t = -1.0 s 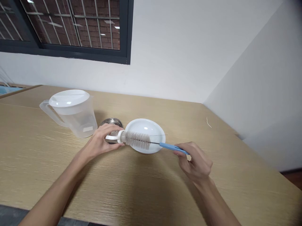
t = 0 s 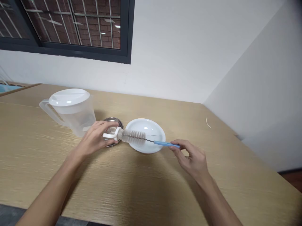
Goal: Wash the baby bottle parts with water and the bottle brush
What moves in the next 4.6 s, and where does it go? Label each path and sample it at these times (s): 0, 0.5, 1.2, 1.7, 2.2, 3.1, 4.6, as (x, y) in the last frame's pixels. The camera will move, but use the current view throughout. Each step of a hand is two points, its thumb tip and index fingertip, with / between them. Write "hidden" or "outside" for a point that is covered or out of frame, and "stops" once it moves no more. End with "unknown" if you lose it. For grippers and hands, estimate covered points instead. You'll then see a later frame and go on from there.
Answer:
baby bottle with white handles: (113, 134) (112, 134) (116, 147) (117, 169) (111, 171) (127, 165) (129, 161)
bottle brush with blue handle: (149, 141) (149, 139) (164, 156) (175, 178) (194, 198) (183, 154) (177, 153)
left hand: (118, 140)/(118, 126) (118, 142)/(118, 126) (121, 160)/(123, 138) (123, 192)/(126, 163) (115, 192)/(117, 166) (136, 181)/(127, 152) (4, 88)/(38, 103)
right hand: (172, 146)/(172, 145) (172, 146)/(172, 143) (200, 169)/(197, 173) (219, 212)/(211, 200) outside (194, 167)/(193, 172) (209, 171)/(207, 172)

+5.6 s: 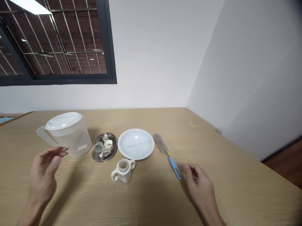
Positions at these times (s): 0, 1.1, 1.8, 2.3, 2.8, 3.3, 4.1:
baby bottle with white handles: (124, 171) (124, 170) (107, 149) (130, 138) (130, 136) (122, 132) (110, 168)
left hand: (57, 153)/(56, 150) (130, 176)/(120, 163) (108, 158)/(107, 144) (126, 138)/(131, 144) (125, 136)/(132, 140) (120, 133)/(126, 129) (112, 175)/(104, 154)

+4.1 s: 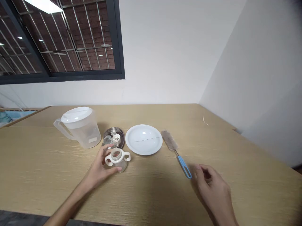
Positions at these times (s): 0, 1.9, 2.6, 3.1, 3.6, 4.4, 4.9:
baby bottle with white handles: (118, 160) (122, 169) stops
left hand: (120, 167)/(112, 147) outside unknown

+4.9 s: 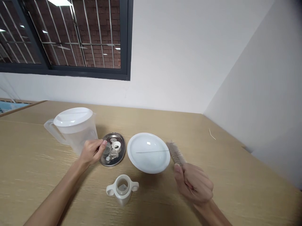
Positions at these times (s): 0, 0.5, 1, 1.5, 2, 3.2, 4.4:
clear disc insert with weighted straw: (111, 148) (111, 148) (111, 148) (111, 148) (111, 148) (115, 145) (122, 180)
left hand: (105, 142)/(99, 152) (112, 149)/(114, 147) (109, 149)/(110, 144) (111, 144)/(111, 145) (120, 135)/(112, 136) (122, 139)/(111, 130) (121, 184)/(118, 171)
right hand: (176, 166)/(191, 191) (173, 167)/(185, 191) (170, 168)/(182, 191) (169, 168)/(183, 191) (169, 168)/(183, 189) (172, 168)/(184, 189) (170, 171)/(181, 190)

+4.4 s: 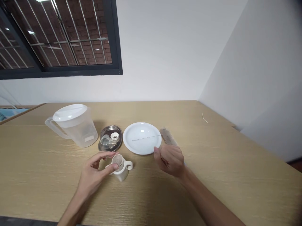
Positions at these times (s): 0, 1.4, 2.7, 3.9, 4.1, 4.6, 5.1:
clear disc insert with weighted straw: (118, 162) (116, 163) (109, 164) (110, 164) stops
left hand: (116, 163)/(114, 154) (119, 167)/(121, 158) (118, 170)/(118, 157) stops
right hand: (157, 149)/(166, 163) (154, 152)/(164, 165) (107, 147)/(113, 138) (114, 136)/(115, 133) (110, 138)/(115, 135) (111, 139)/(117, 134) (111, 137)/(114, 132)

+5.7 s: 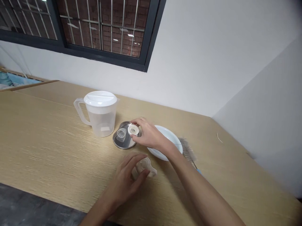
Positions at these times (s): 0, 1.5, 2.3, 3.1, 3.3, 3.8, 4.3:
white collar ring with nipple: (133, 131) (151, 127) (144, 133) (144, 134) stops
left hand: (146, 171)/(147, 158) (152, 131)/(149, 119) (142, 135)/(143, 126) (142, 138)/(142, 129) (141, 138)/(142, 129) (140, 139)/(142, 128) (141, 139)/(145, 129)
right hand: (133, 135)/(130, 125) (162, 131)/(159, 123) (152, 133)/(151, 132) (146, 136)/(149, 134) (146, 135)/(150, 136) (150, 135)/(153, 138) (149, 140)/(154, 137)

